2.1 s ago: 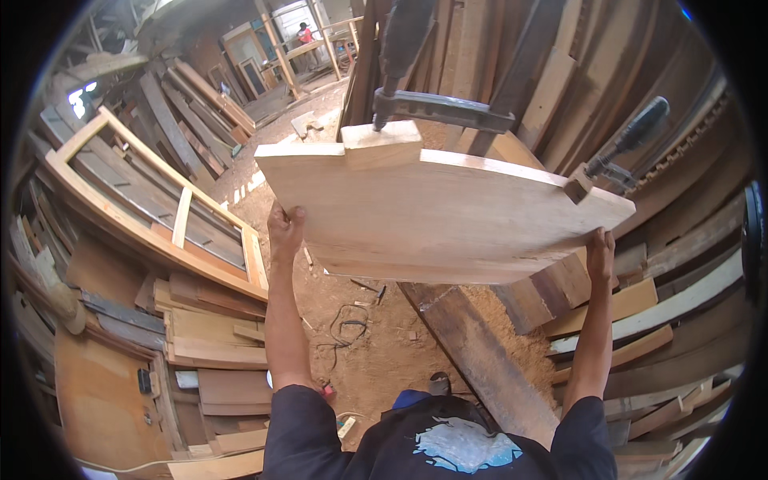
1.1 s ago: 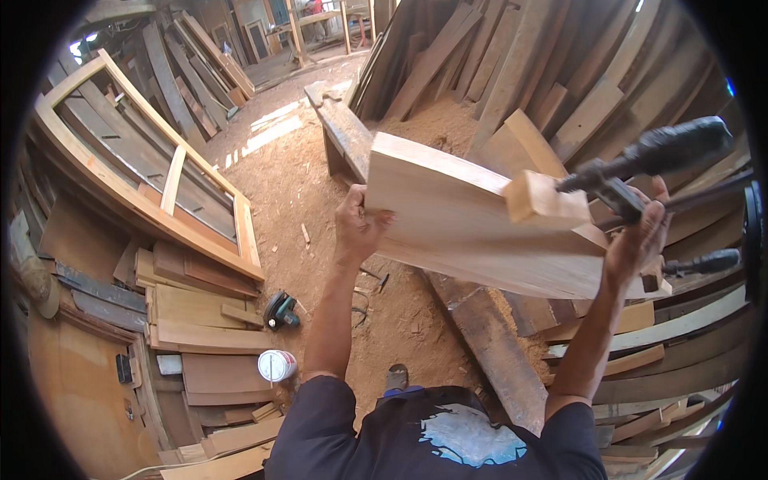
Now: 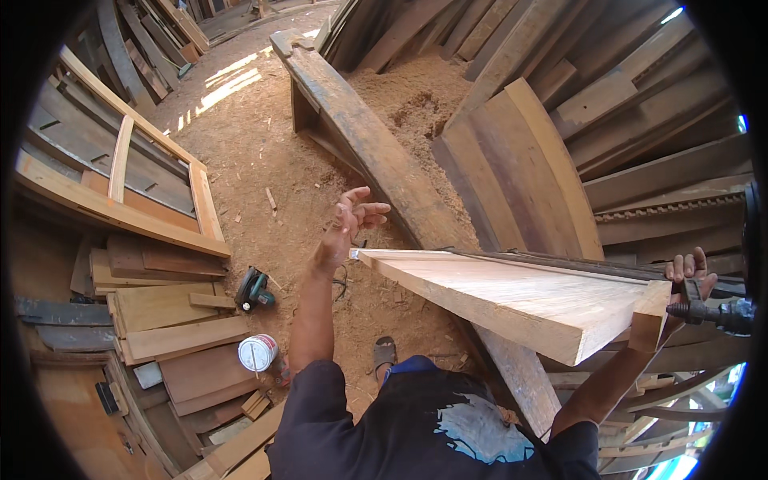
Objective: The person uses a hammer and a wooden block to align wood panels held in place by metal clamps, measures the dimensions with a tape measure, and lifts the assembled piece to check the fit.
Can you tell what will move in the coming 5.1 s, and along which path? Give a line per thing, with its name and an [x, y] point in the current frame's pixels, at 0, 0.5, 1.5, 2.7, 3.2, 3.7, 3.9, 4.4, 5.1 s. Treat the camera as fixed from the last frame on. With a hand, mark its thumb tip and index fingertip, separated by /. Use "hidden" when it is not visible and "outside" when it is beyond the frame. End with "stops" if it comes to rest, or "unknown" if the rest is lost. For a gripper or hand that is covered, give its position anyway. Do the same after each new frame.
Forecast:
clamped wooden panel: [516, 292] [541, 321] [554, 369] [515, 368] [506, 363] [495, 354] [490, 352] [480, 345] [489, 344]
metal bar clamp: [588, 265] [618, 290] [605, 355] [541, 396] [520, 388] [504, 388] [498, 385] [472, 382] [476, 385]
left hand: [334, 205]/[370, 192] [408, 277]/[413, 269] [447, 339]/[447, 315] [407, 354]/[391, 333] [409, 358]/[396, 336] [401, 357]/[386, 336] [400, 344]/[383, 328] [415, 261]/[398, 258] [418, 262]/[401, 256]
right hand: [713, 281]/[697, 246] [708, 306]/[699, 272] [656, 377]/[658, 364] [573, 427]/[566, 411] [549, 428]/[547, 414] [531, 432]/[527, 415] [528, 432]/[520, 415] [501, 457]/[499, 450] [509, 449]/[505, 452]

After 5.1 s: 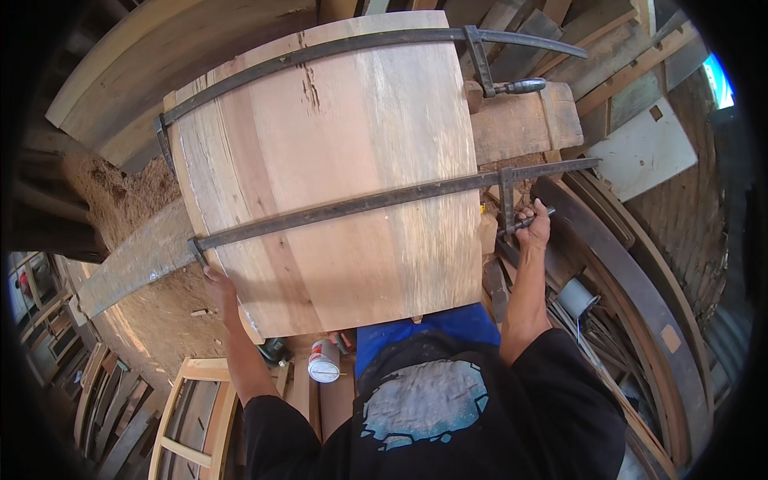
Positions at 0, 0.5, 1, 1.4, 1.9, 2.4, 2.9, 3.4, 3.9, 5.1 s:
left hand: [206, 266]/[208, 272] [205, 268]/[207, 275] [206, 264]/[209, 273] [210, 266]/[214, 275] [219, 275]/[215, 282] [209, 269]/[212, 276] stops
right hand: [538, 199]/[537, 207] [541, 193]/[541, 202] [556, 194]/[547, 205] [549, 194]/[546, 203] [540, 190]/[540, 197] [545, 193]/[542, 204] [546, 191]/[543, 200] [553, 189]/[546, 198] [548, 192]/[542, 201] [551, 197]/[545, 203]

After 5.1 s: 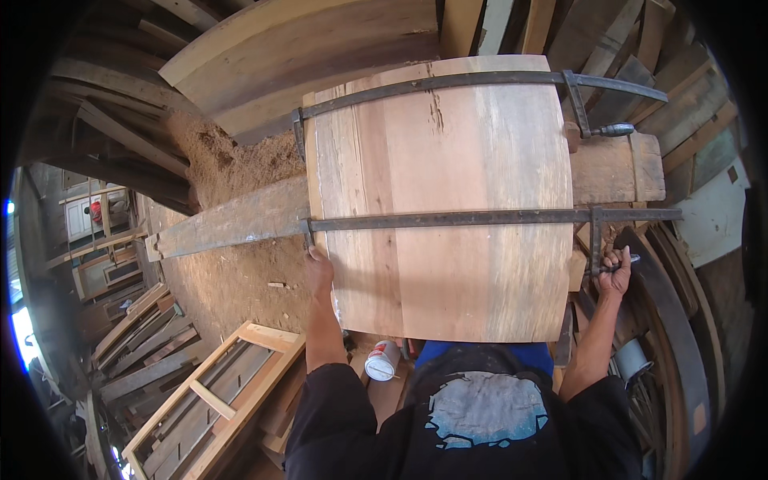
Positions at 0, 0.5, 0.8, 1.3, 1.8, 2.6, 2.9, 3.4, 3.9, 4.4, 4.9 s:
metal bar clamp: [498, 217] [498, 216] [492, 216] [484, 212] [476, 216] [478, 216] [487, 213] [513, 215] [517, 216] [482, 213] [492, 213]
left hand: [313, 247]/[312, 253] [314, 245]/[313, 252] [317, 246]/[314, 251] [323, 244]/[319, 249] [319, 251]/[326, 254] [334, 297]/[346, 299] [322, 272]/[339, 274] [313, 259]/[324, 262] [308, 255]/[308, 259] [335, 283]/[344, 285] [339, 291]/[343, 294]

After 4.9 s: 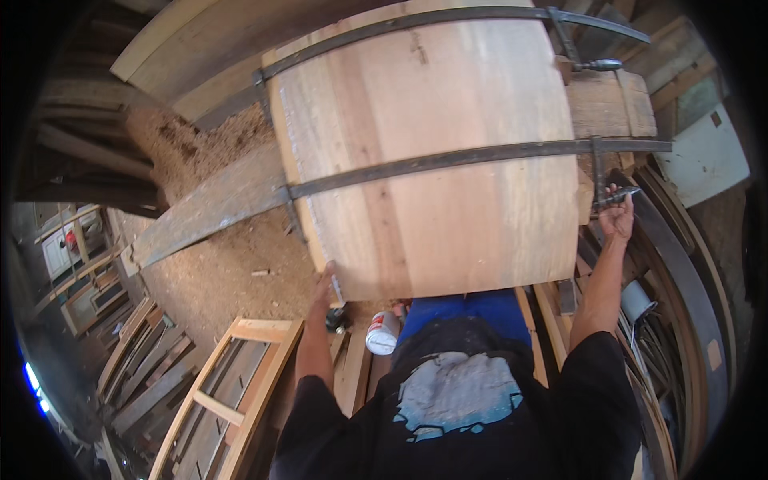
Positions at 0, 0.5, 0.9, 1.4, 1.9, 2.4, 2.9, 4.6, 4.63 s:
clamped wooden panel: [426, 150] [446, 151] [447, 159] [420, 157] [422, 161] [420, 162] [424, 173] [437, 179] [437, 179]
metal bar clamp: [486, 154] [526, 148] [518, 154] [476, 153] [493, 158] stops
left hand: [329, 265]/[334, 267] [317, 265]/[323, 268] [325, 261]/[332, 261] [329, 264]/[334, 267] [331, 261]/[341, 262] [345, 260]/[350, 259] [342, 257]/[349, 249] [331, 252]/[334, 248] [334, 255]/[337, 252]
right hand: [629, 194]/[618, 186] [630, 166]/[627, 172] [637, 180]/[629, 174] [628, 170]/[624, 175] [599, 256]/[599, 261] [491, 281]/[488, 285] [473, 320]/[468, 320] [380, 433]/[381, 431] [378, 440]/[378, 438]

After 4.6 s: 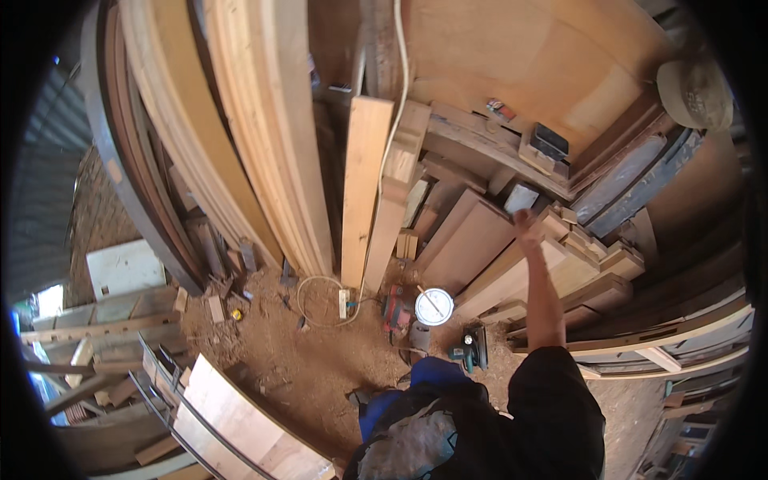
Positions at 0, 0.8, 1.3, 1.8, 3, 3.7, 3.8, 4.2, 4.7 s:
left hand: [336, 448]/[340, 444] [315, 444]/[326, 434] [317, 415]/[329, 416] [361, 350]/[354, 351] [278, 465]/[277, 463] stops
right hand: [517, 214]/[517, 213] [552, 140]/[554, 137] [553, 140]/[553, 140] [522, 163]/[519, 162] [389, 400]/[391, 399] [449, 417]/[451, 418] [450, 420]/[452, 421] [430, 439]/[437, 427] [410, 418]/[415, 417]

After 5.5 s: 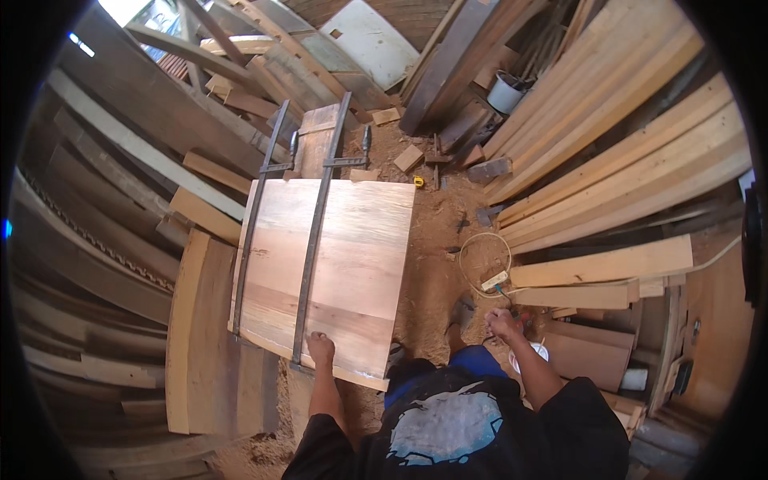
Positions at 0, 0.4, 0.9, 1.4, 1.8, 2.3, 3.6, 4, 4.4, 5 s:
wooden-handled hammer: hidden hidden [393, 407] [393, 407] [393, 407] [393, 407] [393, 407] [396, 411] [430, 428] [466, 451]
left hand: [322, 337]/[321, 336] [362, 344]/[363, 345] [366, 341]/[364, 339] [368, 346]/[365, 342] [359, 362]/[357, 358] [333, 366]/[334, 364] [320, 389]/[317, 386] [319, 391]/[317, 391] [323, 387]/[323, 385] [384, 368]/[383, 363]
right hand: [487, 319]/[486, 325] [513, 302]/[514, 305] [460, 289]/[464, 291] [467, 309]/[468, 313] [489, 379]/[487, 381] [459, 419]/[456, 422] [402, 433]/[407, 431] [400, 422]/[404, 420] [414, 432]/[415, 436] [445, 436]/[445, 437]

